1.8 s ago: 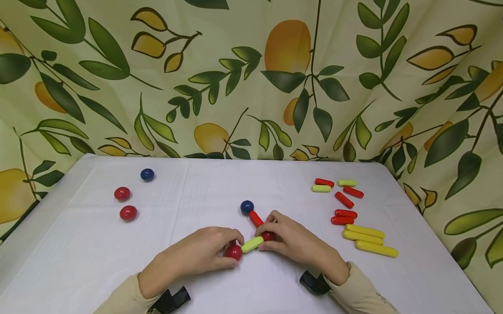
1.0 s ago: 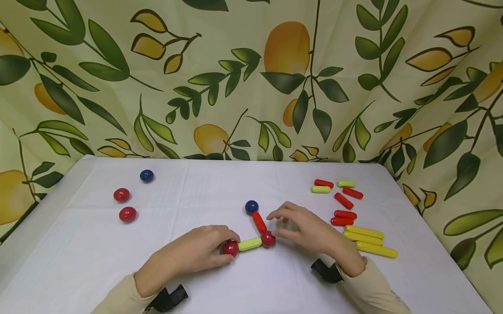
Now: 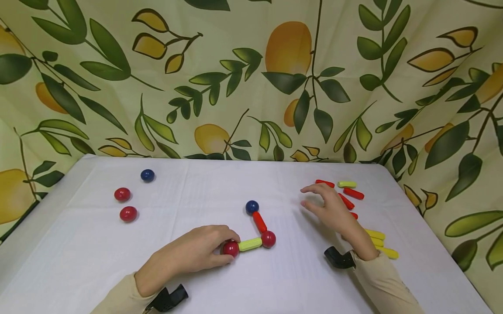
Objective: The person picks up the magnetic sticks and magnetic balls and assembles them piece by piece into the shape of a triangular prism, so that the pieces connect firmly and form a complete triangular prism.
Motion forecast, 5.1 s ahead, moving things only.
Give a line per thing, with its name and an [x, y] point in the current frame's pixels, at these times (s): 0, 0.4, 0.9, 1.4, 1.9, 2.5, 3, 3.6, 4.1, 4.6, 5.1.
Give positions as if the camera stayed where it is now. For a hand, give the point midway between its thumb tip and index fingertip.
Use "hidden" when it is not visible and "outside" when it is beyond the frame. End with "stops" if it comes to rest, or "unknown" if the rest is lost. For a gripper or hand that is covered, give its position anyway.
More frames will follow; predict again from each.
magnetic stick and ball assembly: [259, 230] [259, 230] [259, 230] [259, 230] [261, 233] [264, 257] [264, 258] [265, 258] [265, 257] [261, 259] [259, 260]
short lime green magnetic stick: [321, 190] [321, 190] [316, 192] [315, 195] [307, 205] [291, 210] [276, 217] [265, 227] [263, 231] [260, 237] [257, 242]
right hand: [306, 199] [310, 196] [312, 200] [314, 203] [307, 207] [291, 213] [275, 221] [264, 231] [262, 235] [258, 242] [254, 248]

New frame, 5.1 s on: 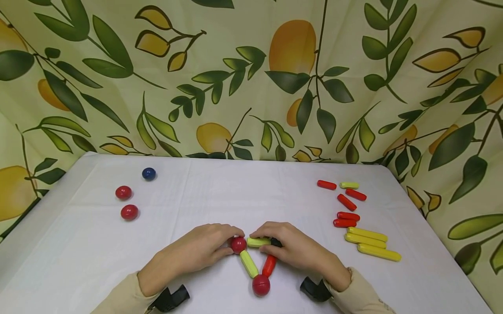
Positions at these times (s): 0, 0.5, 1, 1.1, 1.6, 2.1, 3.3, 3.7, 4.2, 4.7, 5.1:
magnetic stick and ball assembly: [260, 261] [259, 261] [254, 257] [254, 257] [256, 254] [254, 252] stops
short lime green magnetic stick: [259, 242] [259, 245] [253, 240] [254, 240] [253, 239] stops
short red magnetic stick: [344, 223] [344, 223] [344, 223] [344, 223] [344, 223] [344, 223] [344, 223] [342, 223] [333, 213] [317, 218] [305, 225]
right hand: [256, 248] [266, 239] [260, 244] [260, 244] [265, 237] [284, 235] [335, 228] [339, 229] [333, 217] [319, 224] [306, 231]

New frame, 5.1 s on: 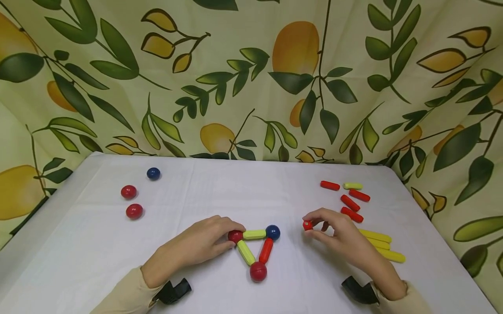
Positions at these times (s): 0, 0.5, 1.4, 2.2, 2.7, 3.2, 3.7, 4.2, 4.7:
short red magnetic stick: [308, 225] [289, 232] [262, 250] [258, 258] [258, 258] [258, 258] [255, 259] stops
right hand: [309, 231] [288, 237] [260, 256] [255, 263] [254, 266] [255, 265] [254, 266] [262, 254] [290, 225]

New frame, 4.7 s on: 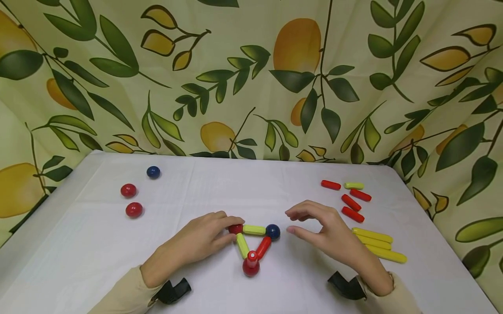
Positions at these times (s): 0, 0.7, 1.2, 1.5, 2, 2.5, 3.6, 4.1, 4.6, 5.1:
short red magnetic stick: [353, 215] [353, 215] [353, 215] [353, 215] [350, 211] [343, 211] [309, 210] [296, 215] [284, 222] [280, 225]
right hand: [290, 225] [317, 209] [331, 209] [337, 209] [344, 214] [340, 216] [310, 211] [295, 219] [282, 225] [277, 229]

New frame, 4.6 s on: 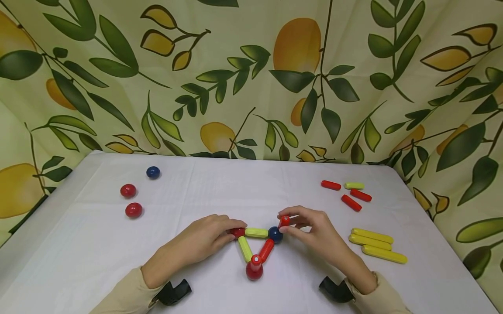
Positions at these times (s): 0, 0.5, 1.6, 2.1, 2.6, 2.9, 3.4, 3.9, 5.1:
magnetic stick and ball assembly: [256, 247] [256, 247] [256, 247] [256, 247] [256, 247] [257, 238] stops
red magnetic ball: [238, 232] [239, 232] [238, 230] [238, 230] [239, 229] [243, 221] stops
short red magnetic stick: [256, 262] [256, 262] [256, 262] [255, 263] [254, 261] [251, 252] stops
red magnetic ball: [134, 210] [134, 210] [134, 210] [134, 210] [134, 210] [134, 210] [134, 210] [134, 209] [167, 197]
left hand: [242, 236] [242, 236] [227, 225] [204, 207] [186, 203] [177, 201] [160, 202] [145, 211] [174, 200]
right hand: [282, 226] [277, 229] [276, 232] [276, 232] stops

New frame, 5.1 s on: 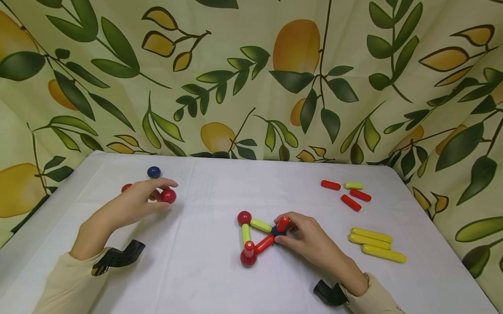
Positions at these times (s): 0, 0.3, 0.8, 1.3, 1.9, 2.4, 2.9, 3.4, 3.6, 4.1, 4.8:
red magnetic ball: [168, 196] [190, 201] [220, 215] [234, 222] [246, 239] [247, 242] [247, 244] [247, 244] stops
left hand: [174, 199] [195, 206] [225, 220] [240, 227] [252, 244] [252, 249] [252, 249] [241, 235] [230, 223] [206, 201] [173, 186]

